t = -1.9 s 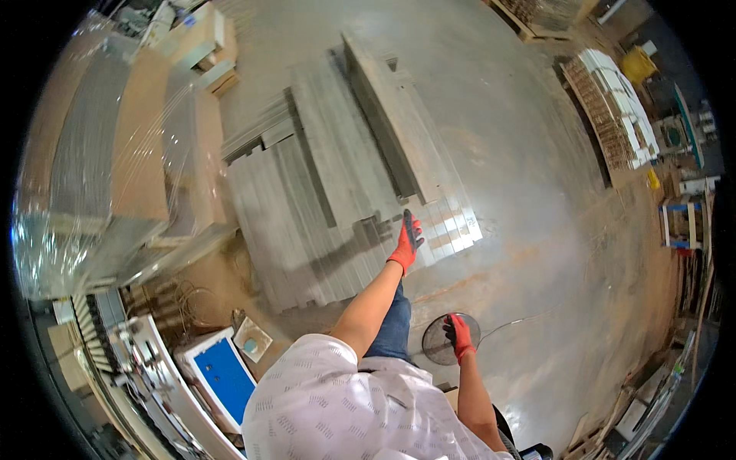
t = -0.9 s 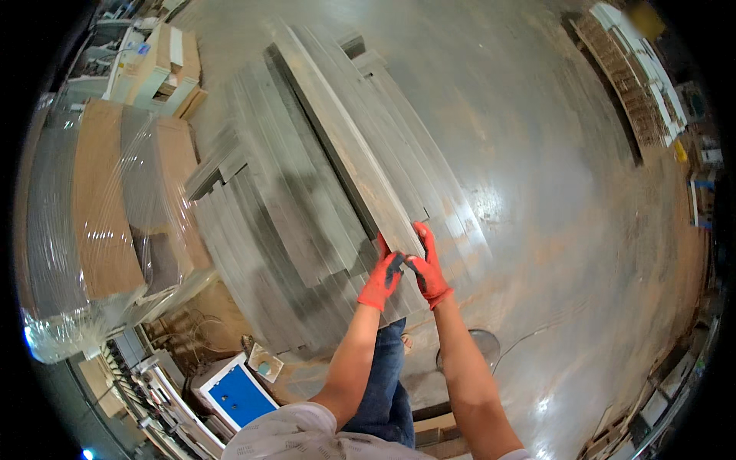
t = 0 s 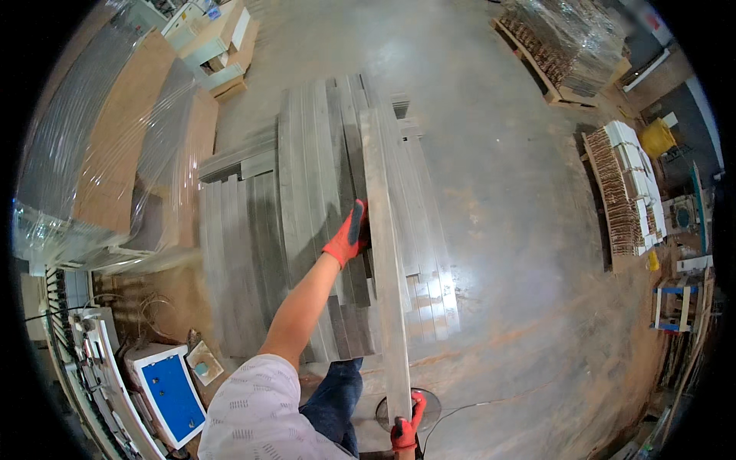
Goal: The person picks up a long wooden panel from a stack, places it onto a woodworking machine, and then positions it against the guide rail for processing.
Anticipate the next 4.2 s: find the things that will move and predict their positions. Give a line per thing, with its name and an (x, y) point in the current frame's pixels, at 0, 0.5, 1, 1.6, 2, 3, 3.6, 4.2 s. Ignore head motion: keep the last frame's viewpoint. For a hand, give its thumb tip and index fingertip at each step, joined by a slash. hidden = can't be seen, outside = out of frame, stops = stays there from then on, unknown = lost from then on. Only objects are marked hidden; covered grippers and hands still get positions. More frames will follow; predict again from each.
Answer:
stack of long grey wooden panels: (385, 259) (316, 339) (187, 441) outside outside (139, 428) (147, 425) (143, 411)
left hand: (355, 200)/(376, 200) (266, 290)/(299, 274) (148, 432)/(149, 424) outside outside outside/(143, 455) (145, 451)/(150, 452) (135, 426)/(136, 424)
right hand: (396, 418)/(412, 394) outside outside outside outside/(169, 459) (88, 371)/(95, 372) (84, 362)/(92, 365) (116, 350)/(119, 351)

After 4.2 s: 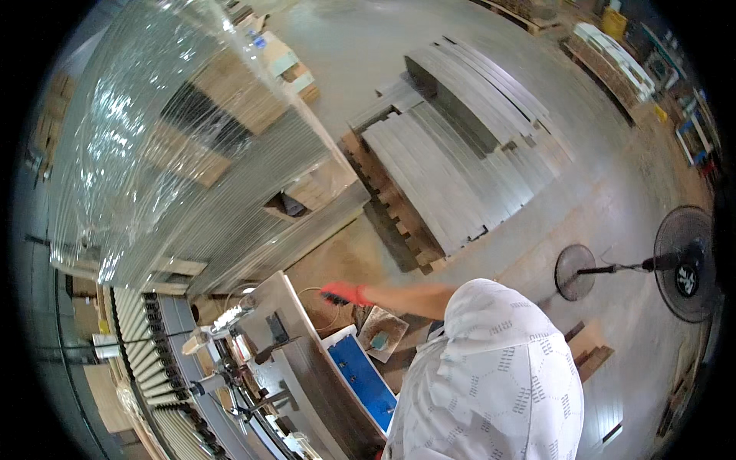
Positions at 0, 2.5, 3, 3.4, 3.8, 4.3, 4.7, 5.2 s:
stack of long grey wooden panels: (322, 402) (322, 402) (322, 402) (348, 405) (351, 404) (353, 406) (360, 404) (354, 412)
right hand: (320, 291)/(319, 299) (496, 279)/(496, 279) (356, 303)/(356, 311) (276, 336)/(270, 340) (271, 340)/(274, 349) (277, 318)/(279, 330) (287, 317)/(290, 328) (307, 297)/(305, 297)

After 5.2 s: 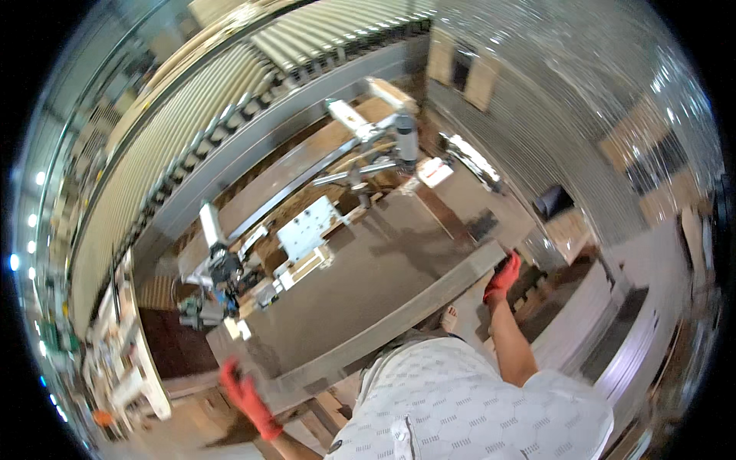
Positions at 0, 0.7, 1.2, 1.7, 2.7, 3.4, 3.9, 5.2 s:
long grey wooden panel: hidden (335, 275) (330, 244) (326, 238) (330, 230) (328, 237) (321, 243) (343, 278)
left hand: (254, 384)/(236, 366) (323, 303)/(312, 287) (314, 263)/(303, 251) (320, 256)/(304, 251) (318, 251)/(305, 247) (328, 249)/(311, 246) (329, 249)/(312, 244) (338, 295)/(329, 278)
right hand: (509, 255)/(505, 250) (480, 276)/(478, 274) (474, 280)/(477, 278) (466, 279)/(469, 277) (483, 289)/(493, 282) (378, 340)/(365, 318) (377, 338)/(367, 316) (378, 350)/(366, 329)

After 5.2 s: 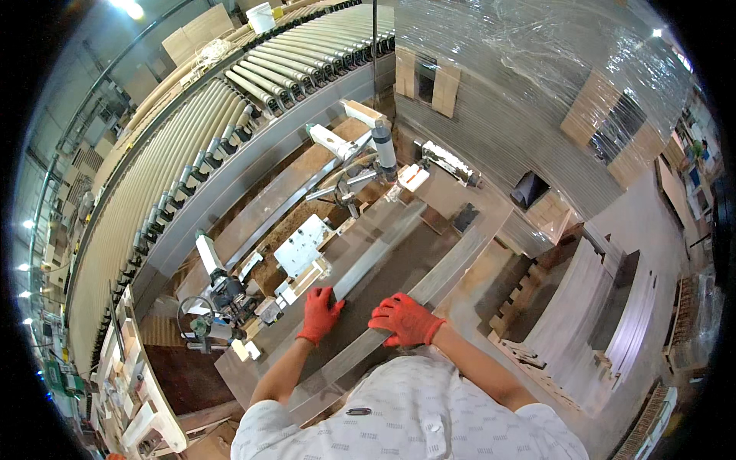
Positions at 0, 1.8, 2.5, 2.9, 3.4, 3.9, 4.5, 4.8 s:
long grey wooden panel: (343, 287) (321, 334) stops
left hand: (341, 304)/(330, 289) (334, 262)/(319, 260) (334, 262)/(316, 257) (334, 258)/(316, 258) (337, 257)/(319, 256) (339, 257)/(321, 256) (333, 266)/(319, 261) (325, 269)/(312, 260)
right hand: (387, 345)/(373, 326) (401, 331)/(391, 306) (407, 325)/(395, 304) (410, 318)/(397, 296) (413, 317)/(401, 294) (415, 318)/(403, 295) (410, 325)/(396, 306) (402, 328)/(392, 308)

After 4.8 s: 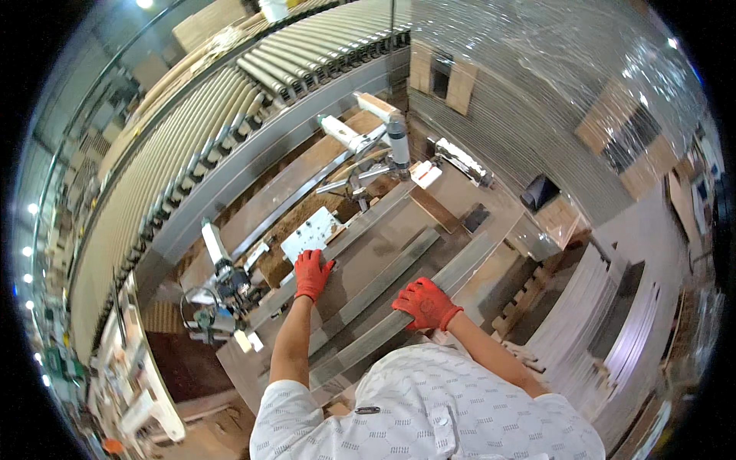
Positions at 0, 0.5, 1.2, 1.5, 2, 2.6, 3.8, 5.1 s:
long grey wooden panel: (331, 251) (350, 289) (352, 305) stops
long grey wooden panel: hidden hidden (372, 294) (331, 266) (328, 251) (327, 256) stops
left hand: (332, 263)/(319, 254) (345, 310)/(333, 294) (359, 325)/(345, 304) (328, 289)/(315, 275) (324, 268)/(314, 257) (333, 263)/(314, 261) (337, 259)/(320, 256) (339, 261)/(323, 257)
right hand: (407, 327)/(398, 306) (406, 331)/(394, 310) (385, 301)/(376, 279) (385, 304)/(380, 282) (399, 310)/(398, 288) (403, 331)/(392, 310) (406, 329)/(393, 307) (408, 329)/(396, 308)

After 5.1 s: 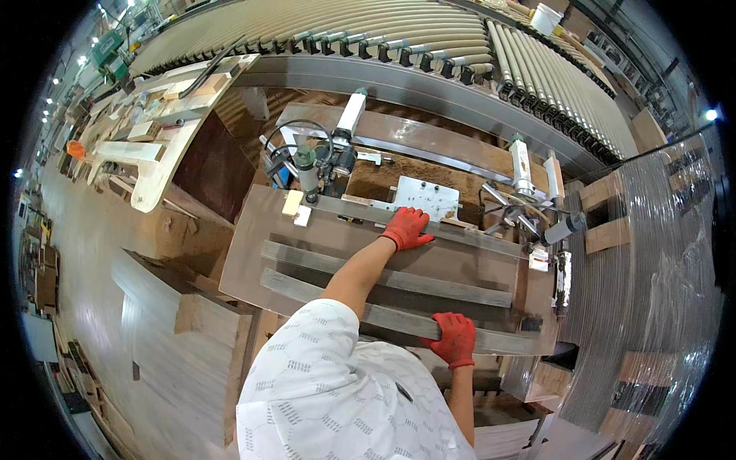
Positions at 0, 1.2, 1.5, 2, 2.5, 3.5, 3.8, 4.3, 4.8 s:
long grey wooden panel: (421, 227) (395, 276) stops
long grey wooden panel: hidden hidden (433, 313) (424, 225) (434, 224) (425, 228) (426, 227) (429, 226) (427, 219)
left hand: (431, 238)/(423, 222) (381, 287)/(387, 266) (407, 317)/(415, 289) (407, 235)/(413, 217) (424, 233)/(427, 215) (440, 242)/(424, 225) (440, 240)/(423, 223) (441, 240)/(425, 223) (442, 235)/(426, 218)
right hand: (423, 339)/(435, 318) (419, 340)/(429, 318) (429, 323)/(443, 300) (433, 317)/(448, 303) (433, 328)/(448, 312) (424, 340)/(437, 319) (425, 338)/(438, 318) (426, 337)/(438, 316) (428, 329)/(439, 310)

